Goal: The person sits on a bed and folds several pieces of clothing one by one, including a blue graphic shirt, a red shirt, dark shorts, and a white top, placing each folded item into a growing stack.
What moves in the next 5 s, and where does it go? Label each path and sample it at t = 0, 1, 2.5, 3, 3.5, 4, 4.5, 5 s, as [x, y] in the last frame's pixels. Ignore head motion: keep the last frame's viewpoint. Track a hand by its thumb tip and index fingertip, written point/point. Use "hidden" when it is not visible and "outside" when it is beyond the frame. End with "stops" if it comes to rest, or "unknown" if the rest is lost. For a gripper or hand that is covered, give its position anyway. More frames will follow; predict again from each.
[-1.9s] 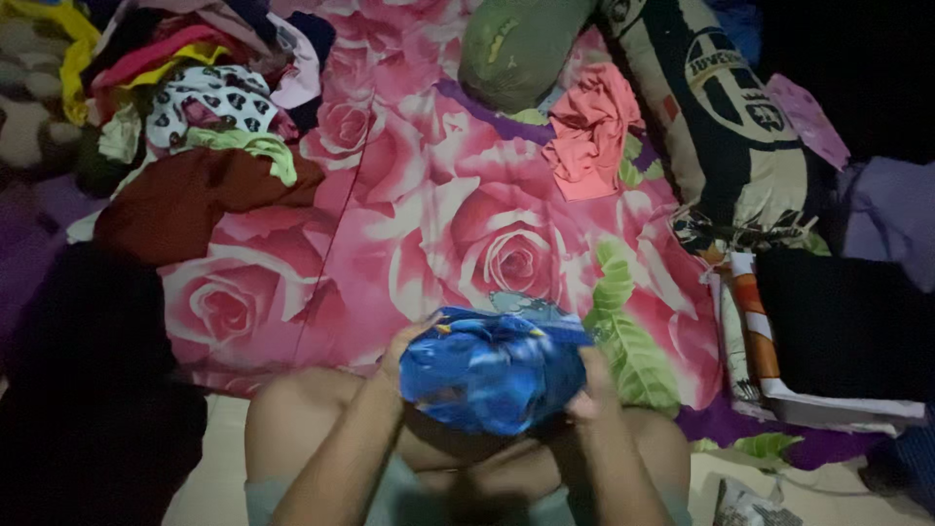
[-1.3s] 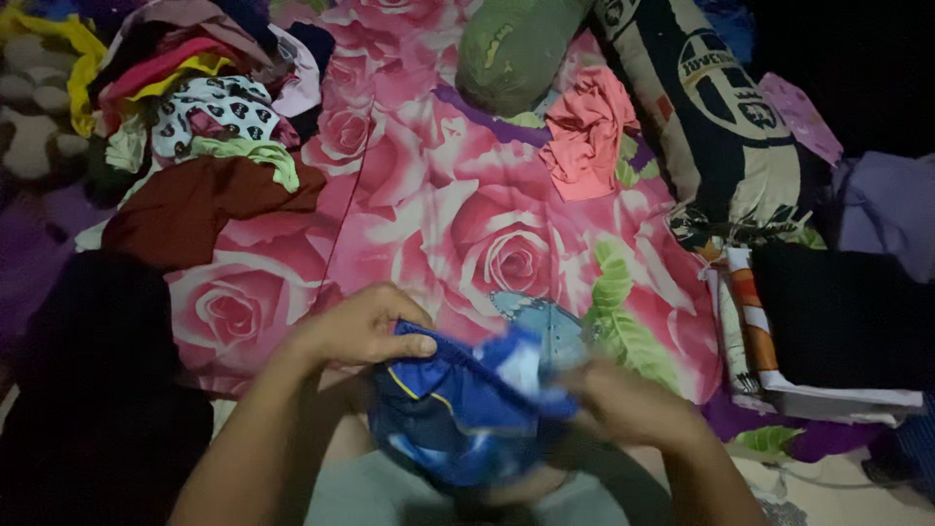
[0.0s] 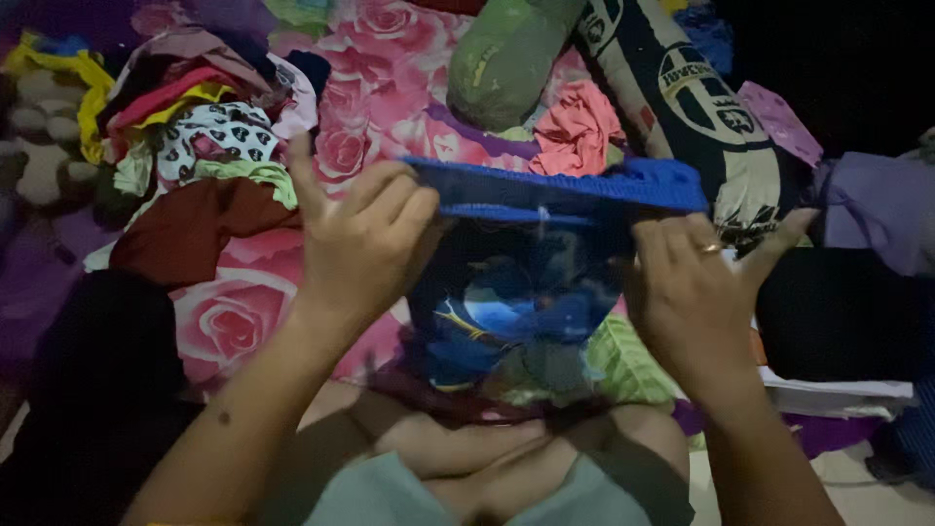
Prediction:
blue cat-print shorts: [526, 278] [508, 338] [470, 367] [496, 374] [472, 343] [473, 356] [453, 374] [489, 307]
left hand: [441, 227]/[418, 215] [456, 295]/[438, 266] [515, 308]/[504, 275] [540, 344]/[527, 327] [425, 280]/[426, 250] [410, 280]/[396, 255] [395, 324]/[372, 310] [414, 236]/[399, 220]
right hand: [623, 272]/[636, 248] [587, 320]/[601, 297] [503, 375]/[487, 363] [504, 351]/[481, 346] [563, 334]/[563, 326] [557, 344]/[573, 323] [523, 390]/[517, 359] [634, 240]/[629, 228]

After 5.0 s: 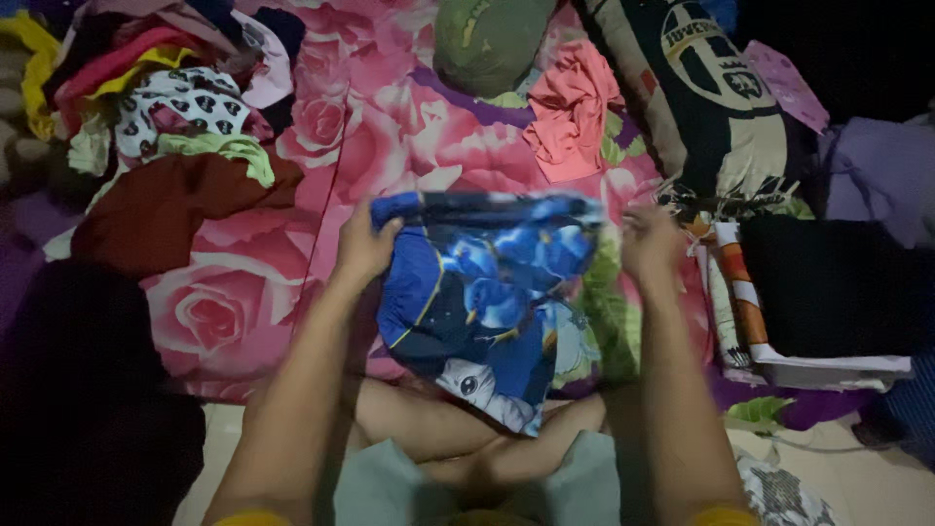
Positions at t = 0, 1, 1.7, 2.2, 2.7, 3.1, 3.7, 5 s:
blue cat-print shorts: [479, 300] [473, 309] [467, 318] [477, 257] [471, 251] [469, 249] [490, 284] [462, 291]
left hand: [398, 225]/[382, 207] [403, 288]/[369, 277] [376, 338]/[376, 328] [374, 266]/[356, 263] [428, 301]/[379, 254] [384, 292]/[388, 266] [393, 226]/[377, 200] [391, 286]/[354, 263]
right hand: [632, 228]/[627, 215] [615, 261]/[621, 259] [550, 399]/[541, 385] [575, 187]/[581, 170] [523, 293]/[531, 294] [511, 283]/[522, 282] [595, 243]/[589, 252] [547, 311]/[564, 322]

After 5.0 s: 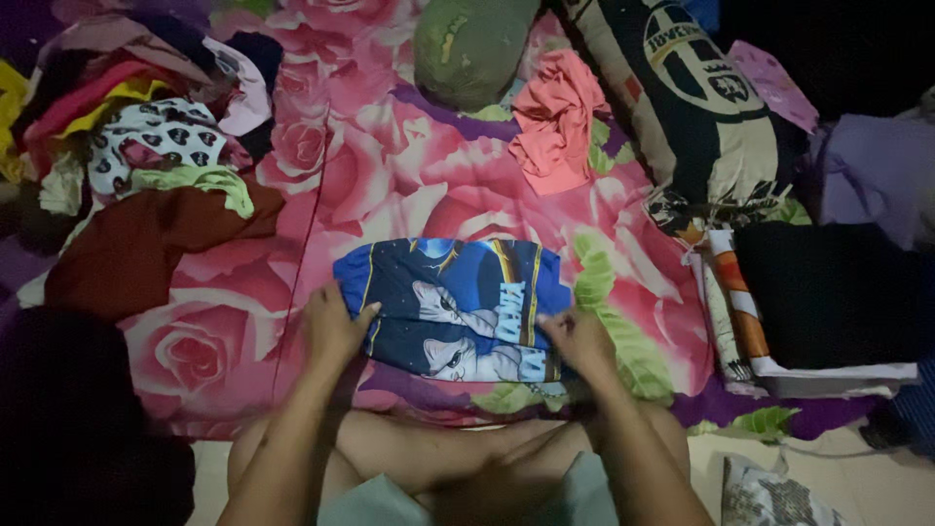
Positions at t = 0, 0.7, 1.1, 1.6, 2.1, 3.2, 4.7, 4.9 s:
blue cat-print shorts: [450, 307] [463, 308] [461, 322] [452, 316] [486, 315] [469, 306] outside outside
left hand: [375, 307]/[335, 286] [344, 312]/[322, 287] [431, 337]/[418, 292] [454, 365]/[460, 386] [421, 321]/[418, 311] [431, 335]/[410, 309] [842, 507]/[837, 483] outside/[883, 503]
right hand: [539, 321]/[557, 331] [604, 310]/[607, 305] [524, 323]/[533, 293] [462, 279]/[454, 254] [548, 272]/[543, 265] [526, 331]/[535, 311] outside outside

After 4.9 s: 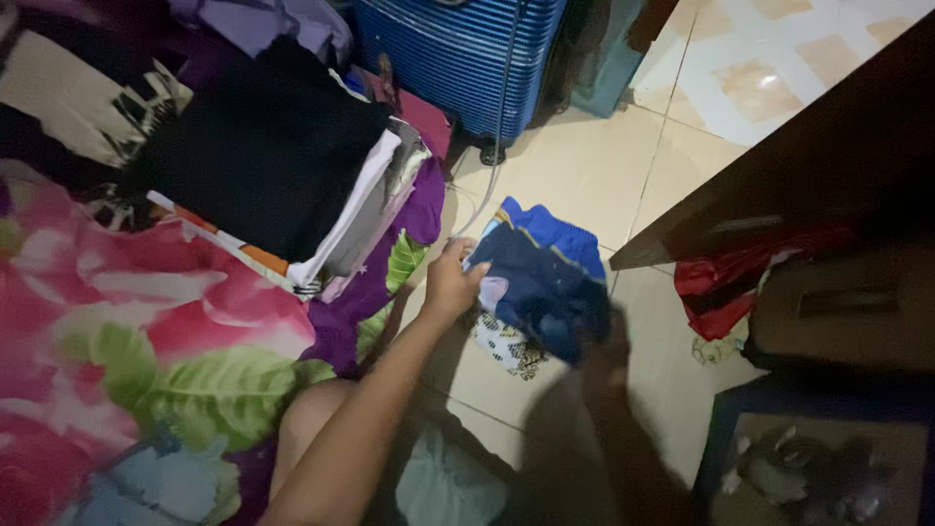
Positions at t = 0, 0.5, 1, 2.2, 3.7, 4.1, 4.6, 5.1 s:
blue cat-print shorts: [541, 281] [525, 268] [516, 281] hidden hidden hidden hidden hidden
left hand: [482, 267]/[472, 245] [511, 307]/[510, 273] [491, 334]/[489, 297] outside outside outside outside outside
right hand: [570, 321]/[592, 304] [510, 299]/[526, 270] [500, 310]/[515, 285] outside outside [143, 262]/[132, 238] [123, 445]/[131, 437] outside

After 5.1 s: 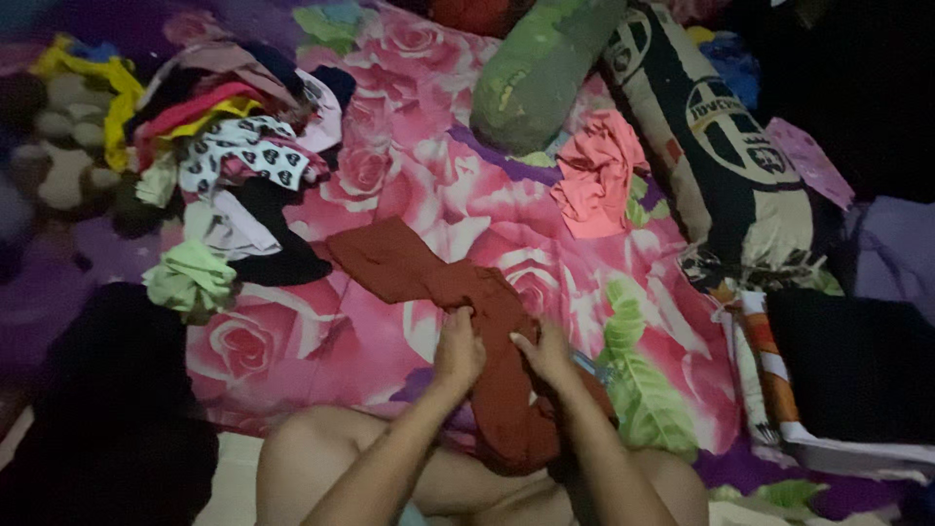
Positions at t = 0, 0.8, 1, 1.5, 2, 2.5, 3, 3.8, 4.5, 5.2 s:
rust-red garment: [489, 329] [477, 354] [479, 359] [467, 367] [472, 373] [472, 370] [485, 383] [508, 405] [507, 412] [500, 417]
left hand: [480, 332]/[469, 311] [498, 351]/[490, 349] [502, 360]/[498, 359] [480, 390]/[471, 367] [461, 357]/[474, 344] [459, 353]/[485, 352] [455, 355]/[476, 353] [483, 403]/[492, 382] [486, 389]/[494, 374] [469, 376]/[502, 372]
right hand: [515, 332]/[529, 318] [517, 351]/[516, 345] [533, 340]/[528, 341] [533, 360]/[521, 349] [517, 397]/[507, 378] [514, 403]/[505, 373] [517, 402]/[514, 372] [557, 368]/[537, 356] [539, 397]/[525, 369] [539, 384]/[514, 378]

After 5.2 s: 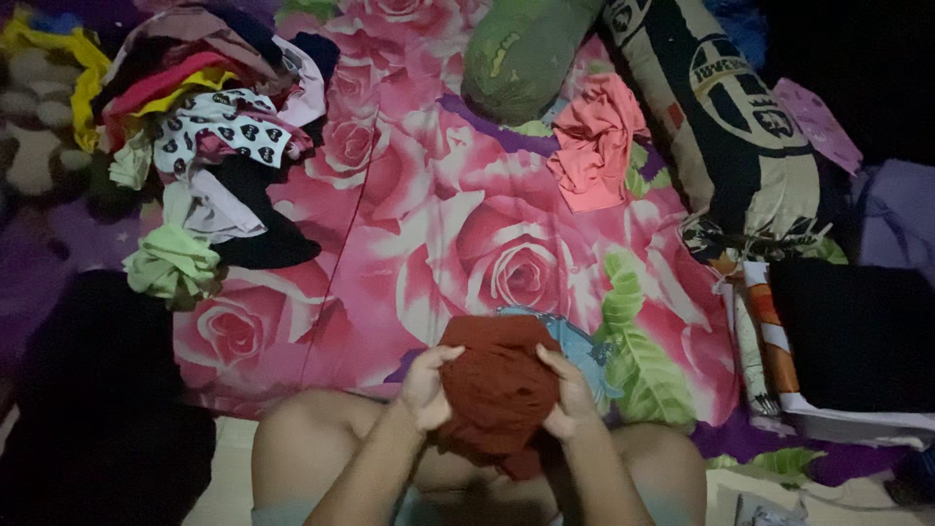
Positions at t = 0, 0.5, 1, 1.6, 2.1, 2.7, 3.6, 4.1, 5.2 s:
rust-red garment: [497, 387] [500, 382] [491, 311] [501, 332] [521, 340] [542, 349] [536, 352] stops
left hand: [463, 348]/[497, 342] [487, 372]/[492, 337] [440, 319]/[423, 330] [471, 346]/[465, 353] [460, 341]/[449, 323] [511, 384]/[504, 343] [491, 361]/[481, 334] [490, 359]/[483, 338] [479, 360]/[484, 331]
right hand: [535, 352]/[509, 347] [557, 336]/[557, 337] [586, 304]/[612, 281] [487, 349]/[503, 317] [591, 309]/[586, 312] [509, 376]/[506, 326] [544, 340]/[530, 322] [546, 342]/[530, 326] [552, 344]/[535, 327]

